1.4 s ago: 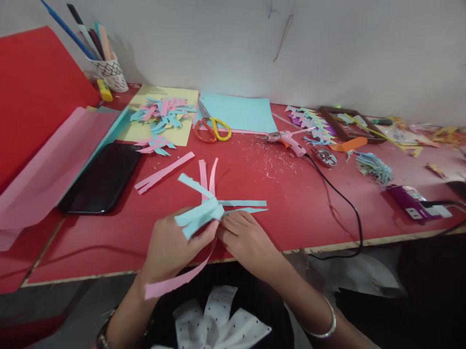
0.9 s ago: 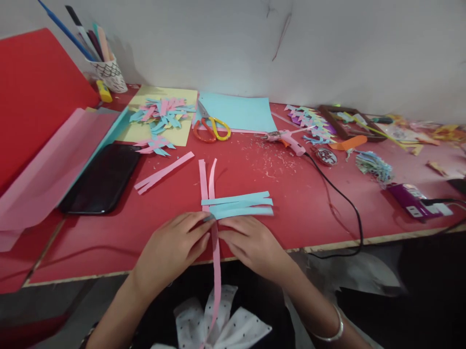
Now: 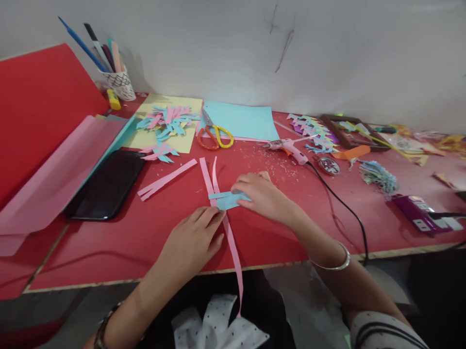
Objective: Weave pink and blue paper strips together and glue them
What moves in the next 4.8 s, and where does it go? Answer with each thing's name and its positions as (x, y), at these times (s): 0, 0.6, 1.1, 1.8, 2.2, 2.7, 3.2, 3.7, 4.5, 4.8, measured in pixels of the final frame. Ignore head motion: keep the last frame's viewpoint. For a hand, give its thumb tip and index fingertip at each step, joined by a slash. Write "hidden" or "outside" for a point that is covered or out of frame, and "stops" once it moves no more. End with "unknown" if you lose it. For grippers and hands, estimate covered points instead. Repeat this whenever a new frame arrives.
left hand: (216, 229)/(224, 214) (201, 228)/(221, 215) (196, 220)/(217, 209) (216, 188)/(203, 204) (211, 184)/(199, 206) (200, 191)/(204, 191) (206, 190)/(202, 201) (207, 186)/(202, 200) (204, 189)/(206, 204) unknown
right hand: (238, 200)/(233, 197) (241, 198)/(241, 199) (243, 188)/(251, 192) (216, 182)/(202, 171) (227, 220)/(218, 211) (221, 206)/(224, 209) (223, 203)/(225, 205) (227, 199)/(225, 205) (223, 201)/(228, 200) (230, 202)/(225, 206)

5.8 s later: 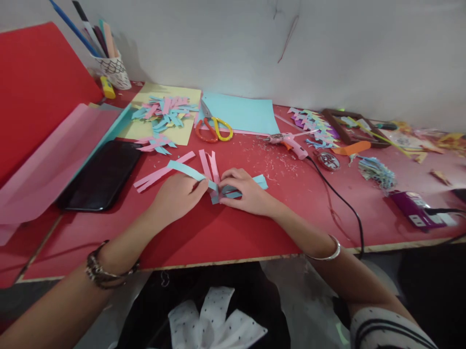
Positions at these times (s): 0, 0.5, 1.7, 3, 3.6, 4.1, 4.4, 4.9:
left hand: (206, 180)/(201, 196) (208, 183)/(207, 190) (213, 188)/(213, 192) (211, 215)/(222, 201) (214, 225)/(224, 201) (214, 229)/(223, 203) (215, 230)/(224, 202) (212, 224)/(222, 197)
right hand: (219, 200)/(218, 194) (219, 204)/(218, 194) (222, 199)/(214, 190) (215, 171)/(213, 171) (217, 162)/(219, 164) (217, 158)/(217, 161) (216, 158)/(217, 160) (222, 151)/(221, 150)

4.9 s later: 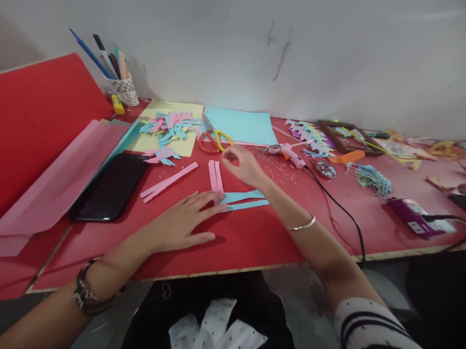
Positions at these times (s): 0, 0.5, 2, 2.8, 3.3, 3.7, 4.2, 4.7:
left hand: (215, 233)/(224, 206) (217, 213)/(214, 194) (218, 211)/(215, 199) (219, 207)/(216, 202) (218, 203)/(212, 204) (217, 205)/(211, 204) (216, 210)/(209, 206) (215, 211)/(211, 209)
right hand: (223, 162)/(222, 161) (226, 215)/(221, 197) (222, 211)/(220, 205) (222, 207)/(222, 203) (223, 200)/(222, 207) (221, 204)/(221, 209) (220, 211)/(219, 209) (218, 213)/(217, 204)

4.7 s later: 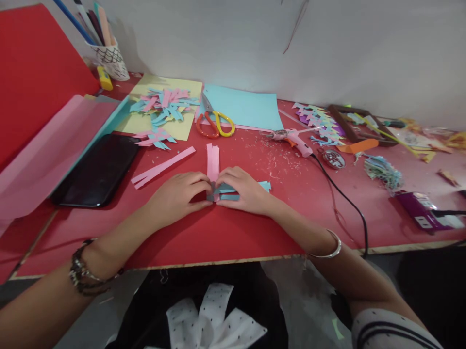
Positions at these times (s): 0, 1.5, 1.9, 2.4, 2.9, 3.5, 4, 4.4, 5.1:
left hand: (212, 200)/(208, 198) (209, 213)/(216, 202) (213, 227)/(218, 203) stops
right hand: (215, 202)/(215, 192) (224, 193)/(224, 189) (225, 193)/(223, 188) (230, 193)/(228, 190) (225, 196)/(224, 193) (235, 194)/(230, 205) (233, 195)/(225, 189) (232, 192)/(229, 188) (232, 190)/(232, 191)

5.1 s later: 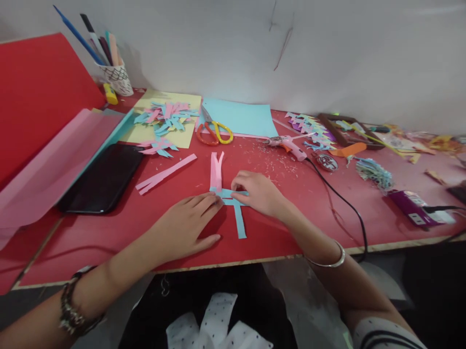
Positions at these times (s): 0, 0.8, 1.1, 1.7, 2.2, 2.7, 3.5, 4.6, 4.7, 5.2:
right hand: (233, 193)/(234, 194) (231, 186)/(233, 189) (245, 176)/(242, 176) (243, 198)/(240, 197) (234, 226)/(237, 221) (240, 197)/(237, 191) (242, 196)/(236, 191) (239, 187)/(241, 193) (241, 186)/(243, 191) (255, 177)/(250, 179)

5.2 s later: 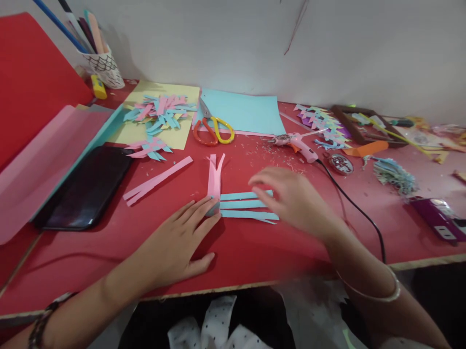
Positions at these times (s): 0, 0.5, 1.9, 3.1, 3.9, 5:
left hand: (211, 248)/(218, 217) (221, 265)/(221, 219) (223, 264)/(222, 218) (222, 260)/(220, 219) (215, 256)/(221, 217) (221, 235)/(221, 212)
right hand: (257, 187)/(251, 188) (233, 205)/(235, 208) (237, 204)/(234, 197) (222, 196)/(228, 205) (237, 198)/(244, 201) (240, 215)/(234, 211)

